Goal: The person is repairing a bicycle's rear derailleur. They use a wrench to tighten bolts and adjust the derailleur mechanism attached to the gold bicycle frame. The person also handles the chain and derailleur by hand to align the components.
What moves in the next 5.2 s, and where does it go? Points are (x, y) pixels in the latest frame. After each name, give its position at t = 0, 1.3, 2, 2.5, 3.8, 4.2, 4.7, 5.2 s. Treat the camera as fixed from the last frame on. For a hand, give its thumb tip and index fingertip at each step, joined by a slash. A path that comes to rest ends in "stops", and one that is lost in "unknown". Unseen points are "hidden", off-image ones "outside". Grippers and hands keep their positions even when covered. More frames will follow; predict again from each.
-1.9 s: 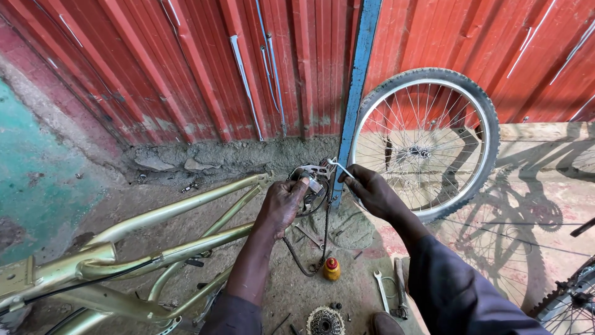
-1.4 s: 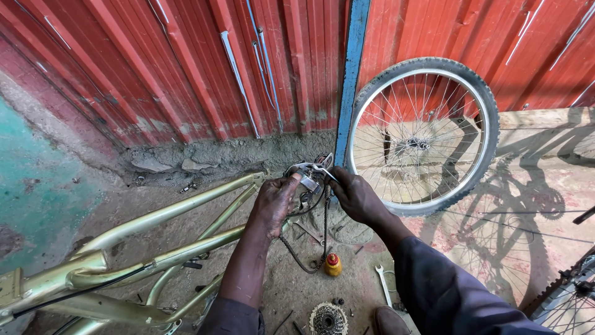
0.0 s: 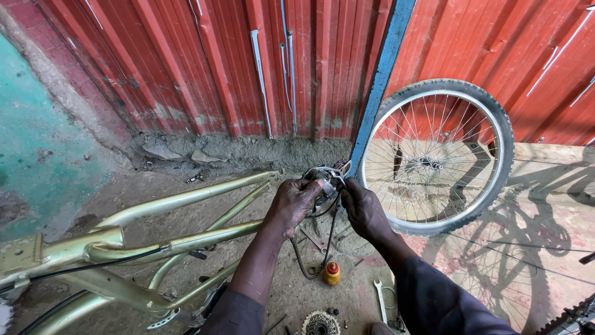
small silver wrench: (342, 181) (337, 143) (404, 145) hidden (340, 174) (341, 175) (347, 178) (306, 134)
right hand: (344, 191)/(342, 195) (328, 148)/(334, 157) (388, 134)/(393, 144) (377, 159)/(362, 170) (343, 180)/(336, 178) (349, 185)/(340, 182) (356, 188)/(349, 180) (296, 131)/(298, 125)

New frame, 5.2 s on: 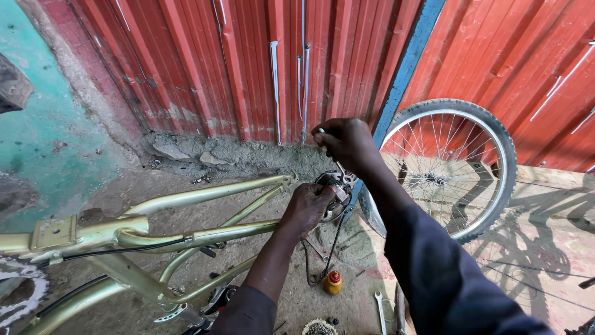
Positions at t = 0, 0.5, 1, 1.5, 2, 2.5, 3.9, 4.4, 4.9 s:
small silver wrench: (325, 141) (375, 165) (433, 192) (363, 182) (359, 187) (351, 185) hidden hidden hidden
left hand: (331, 189)/(330, 204) (331, 189)/(330, 205) (331, 186)/(330, 205) (335, 190)/(336, 204) (336, 190)/(335, 207) (337, 192)/(337, 209) (335, 192)/(331, 205) (351, 200)/(330, 175) (350, 201)/(334, 180)
right hand: (316, 138)/(317, 132) (333, 125)/(341, 131) (396, 176)/(380, 175) (366, 191)/(362, 203) (363, 197)/(354, 176) (361, 193)/(348, 174) (361, 189)/(352, 188) (360, 195)/(353, 194) (369, 205)/(362, 201)

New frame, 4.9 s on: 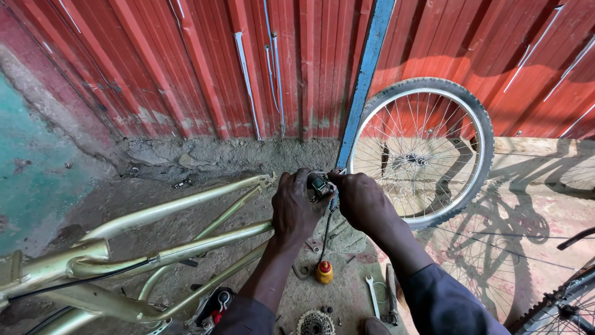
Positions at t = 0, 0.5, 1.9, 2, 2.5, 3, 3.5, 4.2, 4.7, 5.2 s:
small silver wrench: hidden hidden hidden hidden hidden hidden (336, 177) (342, 177) (359, 157) (345, 170)
rear derailleur: (319, 184) (315, 182) (309, 184) (311, 185) (317, 182) (317, 183) (316, 186) (313, 190) (325, 188) (340, 214)
left hand: (329, 197)/(310, 177) (327, 193)/(310, 178) (324, 192)/(312, 183) (324, 193)/(312, 182) (329, 191)/(309, 180) (330, 189)/(310, 175) (329, 190)/(311, 176) (329, 194)/(309, 183) (335, 187)/(299, 161) (255, 222)/(242, 227)
right hand: (348, 198)/(341, 194) (338, 188)/(339, 185) (337, 167)/(327, 164) (334, 184)/(337, 173) (338, 182)/(327, 173) (337, 192)/(321, 164) (335, 203)/(340, 208) (364, 190)/(365, 191) (351, 174)/(359, 174) (336, 178)/(334, 185)

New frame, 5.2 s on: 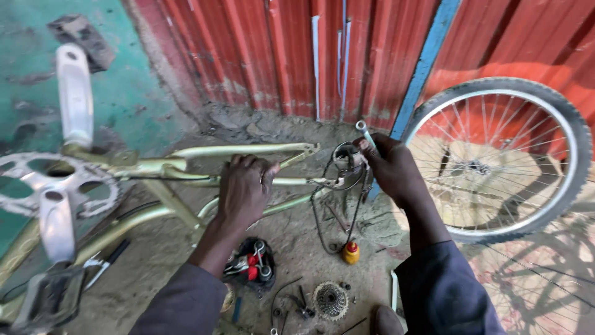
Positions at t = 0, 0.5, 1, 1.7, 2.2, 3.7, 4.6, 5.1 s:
small silver wrench: (369, 139) (373, 126) (317, 138) (301, 165) (432, 149) (399, 138) (309, 152) (338, 154)
rear derailleur: (349, 166) (349, 166) (349, 166) (349, 166) (349, 166) (349, 157) (324, 126) (326, 147)
left hand: (282, 168)/(271, 173) (258, 199)/(250, 191) (265, 188)/(261, 181) (271, 185)/(264, 182) (264, 188)/(257, 190) (283, 178)/(277, 176) (337, 137)/(339, 136) (335, 131)/(332, 137)
right hand: (359, 144)/(357, 152) (357, 128)/(351, 133) (308, 145)/(313, 154) (300, 172)/(306, 178) (423, 136)/(393, 147) (386, 129)/(386, 140) (300, 143)/(290, 134) (360, 165)/(363, 157)

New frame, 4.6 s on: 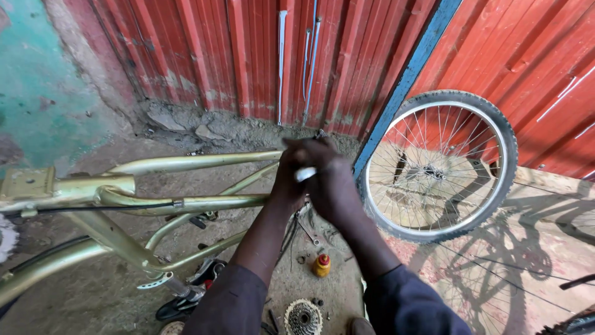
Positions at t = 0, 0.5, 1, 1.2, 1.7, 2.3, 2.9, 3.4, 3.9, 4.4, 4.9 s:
small silver wrench: (306, 173) (333, 171) (354, 170) (346, 170) (348, 173) (351, 176) (355, 166) (359, 158) (351, 179) stops
rear derailleur: (318, 141) (324, 165) (324, 162) (323, 161) (323, 165) (328, 166) stops
right hand: (295, 163)/(283, 153) (353, 182)/(354, 172) (352, 190)/(341, 179) (345, 187)/(337, 179) (346, 161)/(346, 165) (359, 175)/(352, 180) (354, 188)/(349, 176) (361, 162)/(357, 156) (347, 182)/(343, 177) (346, 176)/(340, 174) (344, 180)/(343, 181)

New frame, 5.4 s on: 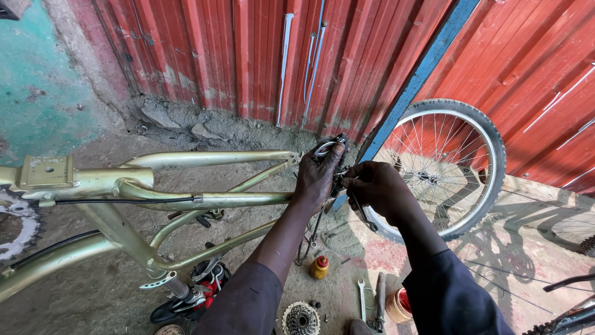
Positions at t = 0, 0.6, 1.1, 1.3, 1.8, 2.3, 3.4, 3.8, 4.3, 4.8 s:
small silver wrench: (361, 210) (358, 173) (360, 209) (348, 203) (352, 179) (373, 155) (351, 172) (352, 174) hidden hidden
left hand: (342, 146)/(346, 146) (341, 147)/(346, 149) (342, 148)/(346, 147) (341, 148)/(345, 148) (341, 148)/(345, 146) (342, 149)/(345, 147) (339, 143)/(340, 149) (342, 143)/(331, 154) (342, 142)/(329, 155) (337, 144)/(327, 160)
right hand: (345, 182)/(348, 179) (358, 178)/(361, 172) (348, 181)/(348, 189) (347, 178)/(349, 190) (348, 182)/(356, 191) (376, 168)/(368, 164) (327, 194)/(340, 166) (326, 194)/(339, 164) (323, 189)/(341, 162) (325, 190)/(331, 165)

